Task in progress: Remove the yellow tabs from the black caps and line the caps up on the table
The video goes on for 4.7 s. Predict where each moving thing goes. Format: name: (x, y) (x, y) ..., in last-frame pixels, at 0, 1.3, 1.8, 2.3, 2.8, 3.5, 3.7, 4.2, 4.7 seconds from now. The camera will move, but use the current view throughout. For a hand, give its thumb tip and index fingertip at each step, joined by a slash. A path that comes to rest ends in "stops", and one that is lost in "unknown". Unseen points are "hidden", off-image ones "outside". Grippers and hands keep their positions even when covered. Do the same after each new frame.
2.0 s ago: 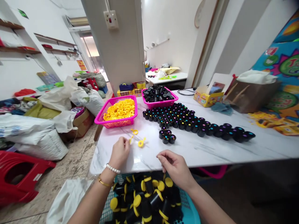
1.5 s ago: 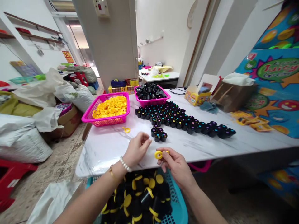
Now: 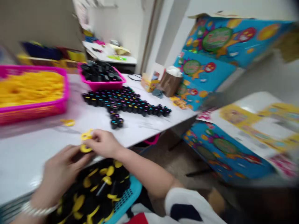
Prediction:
yellow ring tab: (86, 148) (102, 147) (100, 143) hidden hidden hidden hidden hidden hidden
yellow ring tab: (86, 136) (86, 136) (86, 136) (86, 136) (118, 144) (112, 142) (90, 149) stops
black cap: hidden (101, 151) (94, 146) hidden hidden hidden hidden hidden hidden
black cap: (114, 124) (114, 124) (114, 124) (114, 124) (114, 124) (92, 145) (90, 151) (86, 152) (86, 153)
right hand: (83, 143)/(91, 144) (102, 139)/(104, 143) (93, 141)/(97, 138) (98, 166)/(103, 165) (120, 138)/(120, 138) (113, 138)/(117, 138) (91, 142)/(101, 142) (88, 142)/(98, 142) (89, 141)/(98, 142)

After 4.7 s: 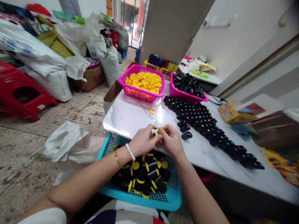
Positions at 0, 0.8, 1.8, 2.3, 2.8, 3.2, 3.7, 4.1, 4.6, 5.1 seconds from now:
yellow ring tab: (152, 111) (152, 111) (157, 115) (192, 143) (182, 142) (170, 141) (162, 132) (162, 131) (163, 134) (162, 135)
black cap: (186, 135) (186, 135) (186, 135) (186, 135) (173, 133) (159, 134) (158, 134) (159, 134) (161, 137) (162, 139)
left hand: (161, 134)/(158, 133) (158, 137)/(156, 135) (159, 117)/(157, 118) (190, 139)/(186, 141) (175, 137)/(176, 133) (161, 137)/(162, 132) (161, 139)/(161, 133) (161, 138)/(160, 135) (164, 129)/(162, 135) (164, 130)/(161, 137)
right hand: (159, 127)/(162, 131) (159, 128)/(160, 133) (174, 138)/(172, 140) (195, 145)/(194, 141) (184, 141)/(180, 132) (168, 141)/(166, 138) (162, 128)/(162, 128) (164, 128)/(165, 133) (164, 128)/(165, 133) (167, 127)/(163, 130)

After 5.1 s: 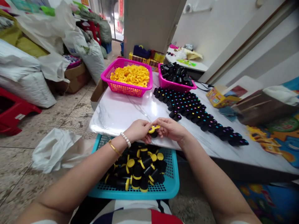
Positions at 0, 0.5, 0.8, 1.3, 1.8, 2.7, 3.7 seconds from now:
yellow ring tab: (153, 129) (156, 150) (156, 151) (157, 153) (158, 155) (147, 126) (148, 143)
black cap: (154, 133) hidden hidden hidden (152, 158) (142, 127) (142, 145)
left hand: (155, 124)/(153, 132) (149, 143)/(150, 138) (141, 153)/(142, 151) (138, 153)/(140, 153) (154, 162)/(155, 148) (147, 129)/(147, 126) (149, 147)/(144, 143)
right hand: (157, 120)/(154, 125) (171, 138)/(169, 139) (156, 153)/(154, 147) (156, 150)/(149, 147) (161, 163)/(167, 163) (149, 123)/(147, 120) (150, 144)/(149, 142)

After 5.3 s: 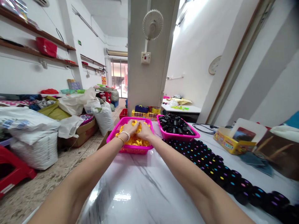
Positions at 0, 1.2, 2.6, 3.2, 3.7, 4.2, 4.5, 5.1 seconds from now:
black cap: (195, 185) (195, 185) (195, 185) (195, 185) (195, 185) (195, 185) (195, 185) (188, 197)
handful of yellow ring tabs: (137, 127) (154, 178) (151, 182) (159, 183) (151, 183) (147, 176) stops
yellow ring tab: hidden hidden hidden hidden hidden (162, 197) outside (202, 216)
right hand: (137, 134)/(138, 124) (154, 190)/(152, 160) unknown

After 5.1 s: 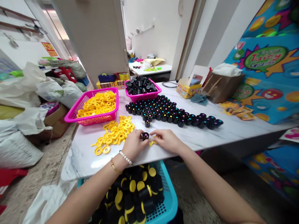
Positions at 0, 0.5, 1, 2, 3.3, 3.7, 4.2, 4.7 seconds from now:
black cap: (145, 136) (141, 148) (141, 150) (142, 152) (140, 151) (142, 150) (141, 161) hidden
yellow ring tab: (152, 142) (150, 166) (142, 150) (141, 148) (142, 147) (143, 147) (143, 157) hidden
left hand: (148, 141)/(145, 137) (145, 152)/(142, 147) (145, 152)/(142, 151) (142, 141)/(140, 149) (143, 152)/(142, 147) (144, 151)/(144, 148) (145, 162)/(145, 160) (147, 168)/(147, 153)
right hand: (155, 138)/(150, 136) (156, 169)/(150, 164) (141, 148)/(146, 147) (139, 144)/(144, 144) (144, 135)/(142, 143) (147, 141)/(143, 141) (140, 155)/(141, 153) (146, 125)/(146, 119)

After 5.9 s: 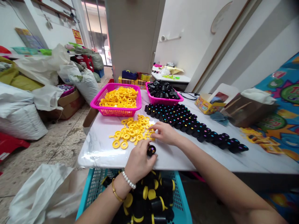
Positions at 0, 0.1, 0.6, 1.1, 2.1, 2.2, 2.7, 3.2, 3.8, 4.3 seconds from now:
black cap: (151, 150) (151, 148) (153, 148) (153, 150) (154, 149) (153, 150) (151, 150) (155, 149) (166, 185) hidden
yellow ring tab: hidden hidden (165, 141) (156, 147) (154, 145) (154, 146) (153, 147) (155, 145) (163, 182) hidden
left hand: (154, 154)/(154, 142) (153, 152)/(153, 144) (154, 153)/(155, 145) (153, 153)/(155, 147) (155, 142)/(153, 147) (154, 141)/(153, 147) (157, 153)/(154, 147) (155, 150)/(152, 146) (152, 201)/(159, 178) (191, 205)/(191, 188)
right hand: (152, 135)/(149, 130) (150, 136)/(146, 132) (164, 141)/(162, 140) (154, 142)/(152, 144) (155, 142)/(152, 141) (154, 146)/(153, 146) (155, 145)/(154, 144) (152, 143)/(155, 144) (157, 197)/(159, 181) (241, 159)/(268, 143)

